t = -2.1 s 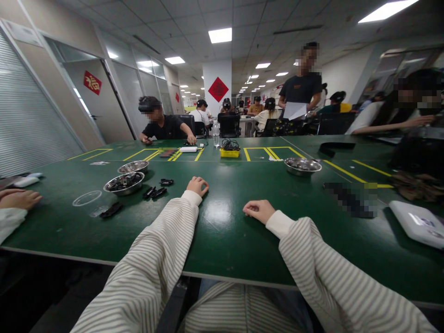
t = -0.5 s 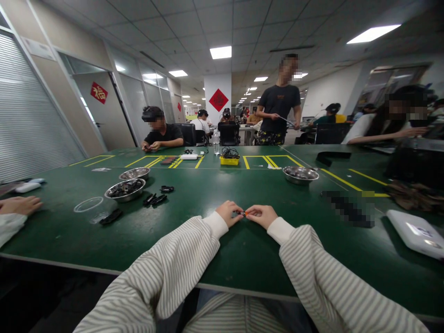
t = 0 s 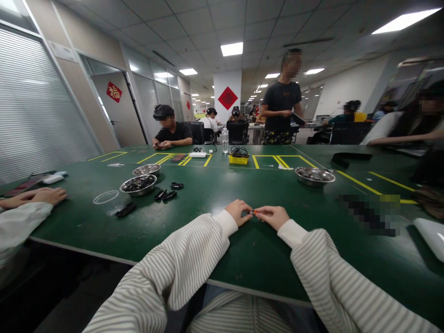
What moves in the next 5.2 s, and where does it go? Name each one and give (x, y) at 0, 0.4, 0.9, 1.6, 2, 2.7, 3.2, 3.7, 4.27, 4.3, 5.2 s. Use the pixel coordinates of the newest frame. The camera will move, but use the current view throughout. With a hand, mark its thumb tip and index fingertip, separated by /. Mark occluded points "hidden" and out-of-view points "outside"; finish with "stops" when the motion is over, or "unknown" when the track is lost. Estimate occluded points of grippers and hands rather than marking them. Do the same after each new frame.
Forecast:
small orange cap: (256, 214) (255, 211) (256, 210) (255, 210) (255, 210) (253, 210) hidden hidden (207, 191) (207, 191) (243, 219)
small black metal-tipped component: (251, 213) (251, 210) (252, 210) (251, 210) (251, 210) (250, 211) hidden hidden hidden hidden (241, 221)
left hand: (252, 217)/(252, 213) (252, 215)/(251, 211) (253, 214)/(252, 210) (253, 214)/(252, 210) (253, 214)/(252, 211) (252, 214)/(255, 207) (206, 190)/(208, 189) (206, 190)/(208, 189) (204, 191)/(201, 190) (204, 191)/(201, 191) (212, 191)/(210, 187)

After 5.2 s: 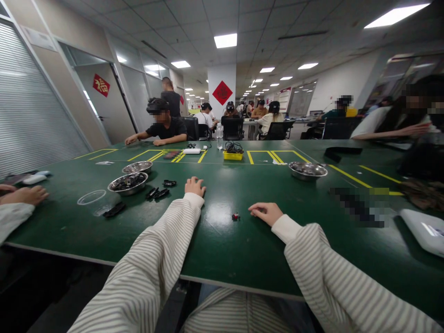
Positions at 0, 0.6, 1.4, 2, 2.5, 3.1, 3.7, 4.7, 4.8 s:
small orange cap: (237, 216) (241, 215) (246, 215) (246, 210) (247, 210) (246, 210) (245, 210) (200, 188) hidden
small black metal-tipped component: (234, 217) (236, 215) (238, 213) (242, 211) (241, 209) (241, 210) (241, 210) hidden hidden
left hand: (206, 188)/(204, 184) (254, 218)/(250, 213) (239, 218)/(240, 212) (242, 214)/(244, 210) (243, 213)/(244, 208) (244, 213)/(244, 209) (245, 213)/(245, 209) (200, 189)/(202, 187) (193, 187)/(194, 186)
right hand: (253, 211)/(249, 211) (255, 209)/(251, 208) (247, 217)/(245, 215) (245, 214)/(244, 211) (246, 213)/(247, 209) (246, 212)/(246, 209) (247, 210)/(246, 210) (250, 211)/(246, 203) (250, 211)/(246, 204)

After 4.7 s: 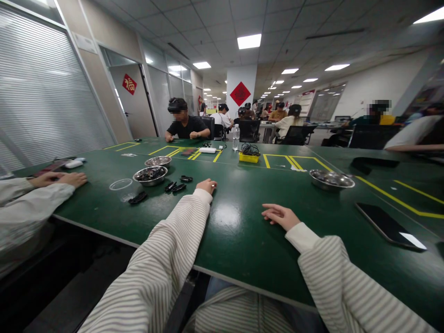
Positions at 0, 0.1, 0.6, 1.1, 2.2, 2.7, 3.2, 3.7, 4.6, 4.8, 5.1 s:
small orange cap: (215, 187) hidden hidden hidden (269, 224) (268, 220) (266, 218) (263, 214) (263, 214) (254, 207) (238, 196)
small black metal-tipped component: hidden hidden hidden hidden (213, 184) (231, 194) (254, 213) (261, 212) (262, 214) hidden hidden
left hand: (216, 188)/(217, 186) (208, 185)/(209, 184) (204, 182)/(205, 178) (213, 185)/(213, 180) (252, 207)/(252, 199) (230, 196)/(233, 191) (256, 220)/(255, 215) (262, 217)/(261, 213) (262, 219)/(267, 214) (262, 219)/(266, 216) (224, 186)/(224, 185)
right hand: (267, 215)/(262, 207) (266, 216)/(262, 208) (267, 217)/(263, 210) (267, 217)/(263, 214) (272, 216)/(268, 213) (268, 223)/(266, 220) (266, 221)/(263, 217) (266, 217)/(264, 214) (267, 216)/(266, 215) stops

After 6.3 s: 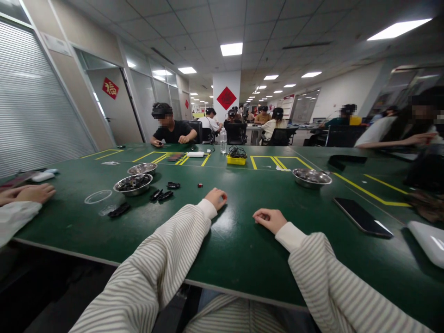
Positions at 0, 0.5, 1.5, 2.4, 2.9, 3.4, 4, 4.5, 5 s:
small orange cap: (224, 197) (255, 223) hidden (254, 213) stops
small black metal-tipped component: (200, 185) (200, 185) (248, 219) (250, 213) stops
left hand: (225, 201)/(226, 199) (243, 210)/(243, 202) (250, 226)/(251, 220) (250, 216)/(251, 212) stops

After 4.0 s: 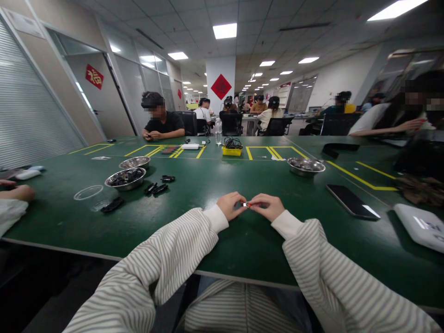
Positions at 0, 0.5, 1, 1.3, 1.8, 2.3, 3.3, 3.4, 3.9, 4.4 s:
small orange cap: (248, 204) (249, 205) (249, 206) (251, 203) (249, 204) (229, 193) (204, 179) (207, 179) (225, 194) (253, 217)
small black metal-tipped component: (244, 204) (245, 205) (245, 205) (244, 203) (244, 204) hidden hidden hidden (194, 180) (194, 180)
left hand: (247, 208)/(246, 205) (247, 208)/(246, 205) (247, 208)/(246, 205) (246, 207)/(246, 204) (247, 208)/(246, 204) (246, 209)/(249, 206) (202, 181)/(201, 180) (205, 181)/(204, 177) (239, 199)/(238, 199) (226, 187)/(225, 181)

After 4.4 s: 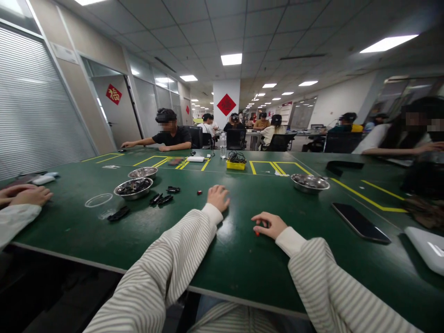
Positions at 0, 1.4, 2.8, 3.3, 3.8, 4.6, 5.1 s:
small orange cap: (257, 233) hidden (253, 217) (253, 217) (254, 218) hidden hidden
small black metal-tipped component: (199, 192) (248, 221) (250, 216) (250, 217) (250, 217) hidden hidden
left hand: (230, 200)/(229, 195) (249, 225)/(251, 220) (251, 221)/(252, 216) (252, 221)/(252, 216) (252, 222)/(252, 217) (252, 223)/(255, 219) (208, 195)/(208, 195)

